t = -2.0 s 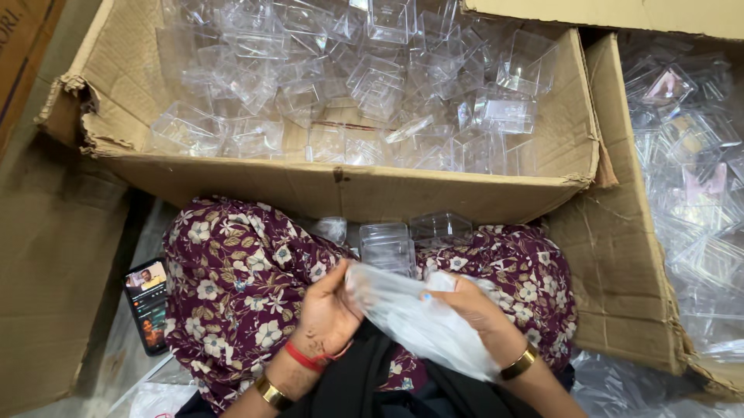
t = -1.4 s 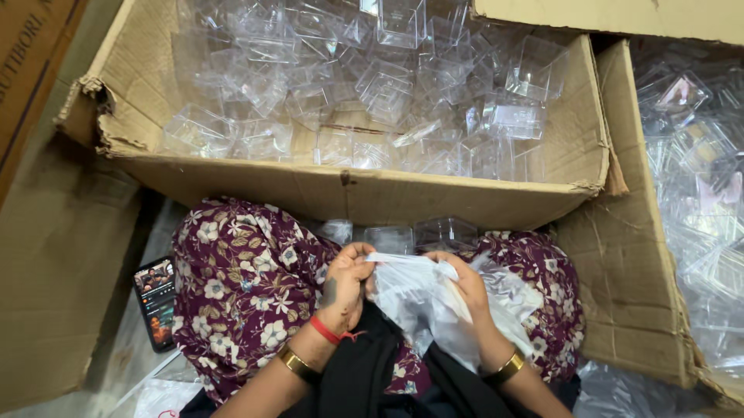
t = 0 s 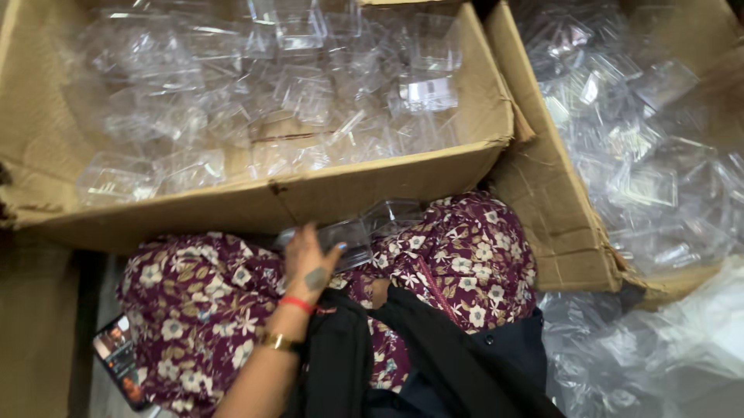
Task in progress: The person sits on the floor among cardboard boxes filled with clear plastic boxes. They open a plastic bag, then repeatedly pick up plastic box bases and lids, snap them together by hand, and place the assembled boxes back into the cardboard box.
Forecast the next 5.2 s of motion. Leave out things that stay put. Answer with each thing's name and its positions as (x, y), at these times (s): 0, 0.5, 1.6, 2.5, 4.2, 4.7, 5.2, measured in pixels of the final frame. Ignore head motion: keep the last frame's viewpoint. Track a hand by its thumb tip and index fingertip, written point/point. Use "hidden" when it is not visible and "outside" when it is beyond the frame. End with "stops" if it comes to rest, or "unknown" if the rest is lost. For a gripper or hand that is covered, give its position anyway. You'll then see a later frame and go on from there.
bunch of thin plastic bags: (597, 280) (724, 265) (438, 250) (445, 233) (733, 313) (737, 310) (740, 306)
thin translucent plastic bag: hidden hidden (379, 254) (364, 243) outside outside outside
clear plastic box: (345, 244) (347, 228) (346, 222) hidden outside outside outside
clear plastic box: (392, 218) (392, 218) (392, 218) (392, 218) (392, 218) (393, 215) (350, 228)
left hand: (341, 244)/(312, 222) (361, 221)/(323, 194) (353, 229)/(354, 233) (322, 226)/(319, 220) (383, 216)/(364, 180) (393, 226)/(369, 204) (358, 219)/(329, 200)

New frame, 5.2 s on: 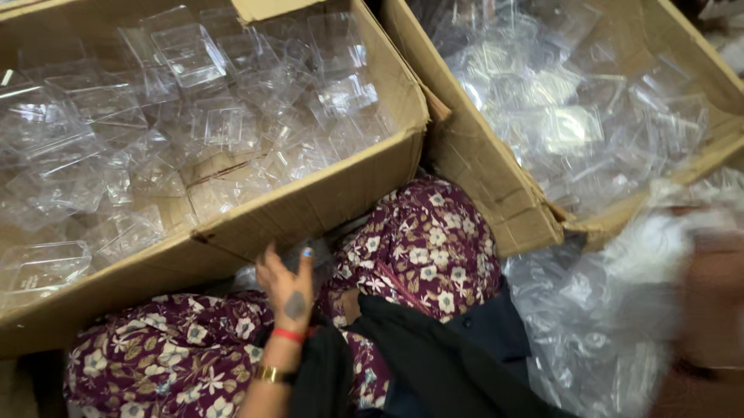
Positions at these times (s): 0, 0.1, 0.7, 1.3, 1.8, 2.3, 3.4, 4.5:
bunch of thin plastic bags: (651, 255) (530, 266) (369, 299) (376, 296) (377, 298) (379, 280) (389, 324) (591, 266)
clear plastic box: (305, 261) (312, 253) hidden hidden hidden hidden (333, 310) hidden
thin translucent plastic bag: hidden hidden hidden (352, 286) (351, 289) (324, 275) (328, 304) hidden
clear plastic box: hidden hidden (282, 262) (282, 262) (282, 262) hidden hidden (304, 256)
left hand: (310, 251)/(278, 239) (329, 259)/(304, 235) (344, 281)/(333, 267) (329, 273)/(329, 273) (319, 271)/(331, 275) (276, 269)/(267, 265) (288, 270)/(286, 266) (309, 273)/(316, 247)
right hand: (628, 225)/(635, 210) (527, 232)/(520, 220) (347, 262)/(328, 252) (354, 238)/(344, 247) (366, 241)/(356, 252) (328, 245)/(328, 238) (341, 289)/(336, 289) (585, 240)/(603, 232)

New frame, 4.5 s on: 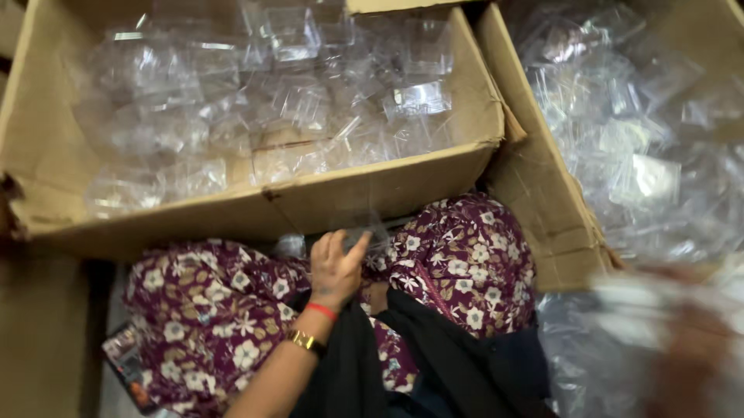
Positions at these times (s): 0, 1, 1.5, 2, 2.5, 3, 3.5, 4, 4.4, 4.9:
bunch of thin plastic bags: (645, 319) (445, 252) (452, 262) (446, 270) (432, 264) (430, 293) (433, 264) (447, 270) (457, 288) (456, 261)
clear plastic box: (358, 236) (343, 242) (339, 244) (306, 236) (306, 236) (306, 236) (330, 243) (350, 246) (347, 280) hidden
thin translucent plastic bag: hidden hidden hidden hidden (377, 255) (363, 272) (360, 247) (372, 246) (369, 276) hidden
left hand: (353, 255)/(367, 232) (343, 242)/(320, 222) (339, 241)/(321, 226) (374, 250)/(359, 235) (354, 238)/(353, 239) (309, 234)/(309, 239) (330, 235)/(330, 228) (335, 235)/(341, 228) (325, 234)/(330, 232) (292, 224)/(278, 220)
right hand: (646, 291)/(667, 289) (373, 249)/(373, 234) (371, 252)/(371, 234) (387, 230)/(378, 231) (371, 223)/(369, 228) (389, 258)/(388, 261) (371, 231)/(365, 221) (390, 238)/(382, 230) (394, 270)/(388, 270) (535, 239)/(562, 213)

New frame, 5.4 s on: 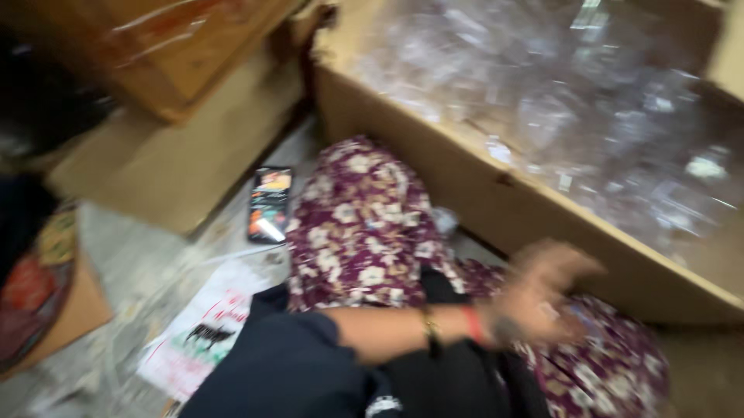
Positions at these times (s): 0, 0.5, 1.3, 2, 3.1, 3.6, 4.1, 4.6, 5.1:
bunch of thin plastic bags: (592, 342) (625, 316) (544, 284) (484, 260) stops
clear plastic box lid: hidden hidden hidden hidden (480, 160) (487, 118) (460, 62) (423, 64) (430, 69)
left hand: (571, 319)/(576, 265) (545, 337)/(556, 332) (447, 196)/(448, 160) (503, 152)/(510, 132) (473, 187)/(478, 167) (497, 148)/(493, 116) (486, 83)/(452, 31) (423, 54)/(407, 41) (437, 64)/(414, 45)
right hand: (628, 321)/(666, 301) (570, 301)/(591, 276) (432, 232)/(424, 223) (671, 283)/(654, 247) (573, 200)/(583, 187) (540, 177)/(541, 164) (507, 215)/(501, 199) (421, 161)/(438, 134) (438, 175)/(453, 161)

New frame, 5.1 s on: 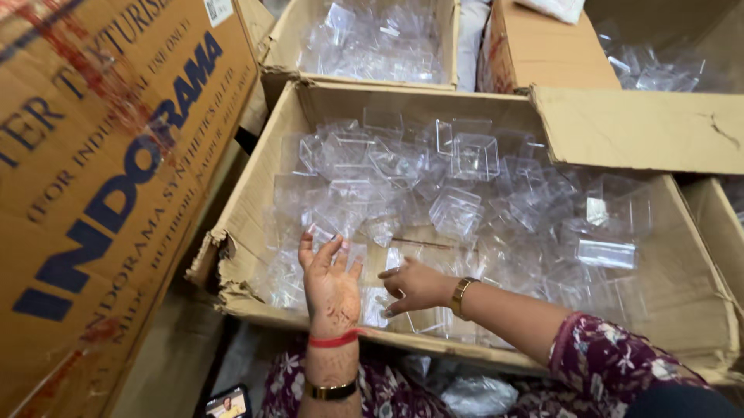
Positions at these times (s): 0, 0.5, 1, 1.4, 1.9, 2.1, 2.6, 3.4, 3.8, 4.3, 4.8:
clear plastic box lid: (334, 246) (338, 246) (390, 239) (386, 234) (386, 235) (389, 235) (403, 247) (428, 242) (430, 240) (422, 239) (421, 240)
clear plastic box base: hidden (408, 289) (428, 240) (420, 240) (417, 240) (417, 239) (423, 242) (439, 234) (442, 234) (434, 233) (433, 234)
left hand: (337, 244)/(310, 230) (335, 243)/(313, 230) (408, 262)/(364, 217) (404, 258)/(360, 215) (404, 260)/(362, 220) (407, 259)/(366, 220) (414, 257)/(382, 214) (438, 264)/(405, 219) (437, 263)/(402, 216) (436, 263)/(411, 221) (436, 264)/(402, 218)
right hand: (391, 317)/(398, 296) (399, 326)/(389, 298) (448, 261)/(430, 214) (447, 266)/(423, 221) (447, 267)/(421, 224) (447, 267)/(422, 224) (452, 264)/(426, 221) (455, 245)/(435, 204) (455, 241)/(431, 204) (453, 240)/(428, 206) (449, 244)/(427, 205)

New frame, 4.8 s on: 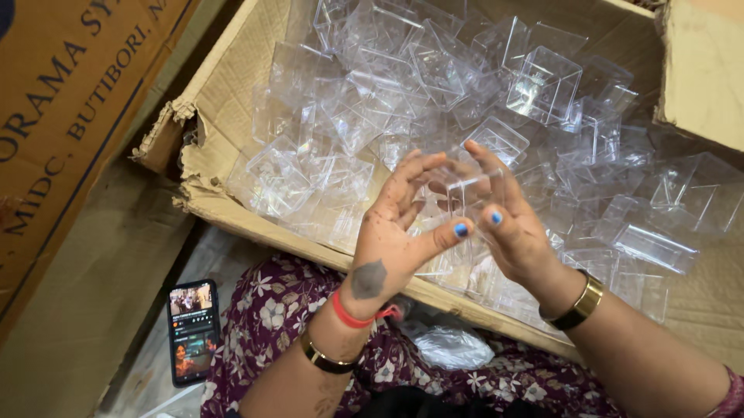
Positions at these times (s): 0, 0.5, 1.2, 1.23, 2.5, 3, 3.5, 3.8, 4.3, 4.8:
clear plastic box lid: (451, 192) (451, 181) (455, 186) (454, 186) (423, 193) (440, 212) (375, 187) (356, 165) (442, 206) (445, 217)
clear plastic box base: (470, 188) (481, 179) (470, 184) (468, 185) (437, 190) (454, 210) (384, 189) (363, 171) (453, 205) (461, 210)
left hand: (464, 231)/(433, 154) (463, 246)/(414, 144) (456, 242)/(430, 163) (455, 242)/(430, 164) (444, 234)/(388, 149) (448, 257)/(429, 171) (380, 194)/(364, 124) (374, 159)/(347, 93) (430, 263)/(416, 169) (464, 278)/(439, 173)
right hand: (491, 211)/(472, 144) (509, 215)/(485, 143) (492, 220)/(473, 151) (490, 220)/(472, 152) (419, 245)/(462, 167) (459, 269)/(455, 162) (396, 253)/(419, 164) (366, 253)/(406, 151) (470, 232)/(450, 155) (494, 245)/(464, 165)

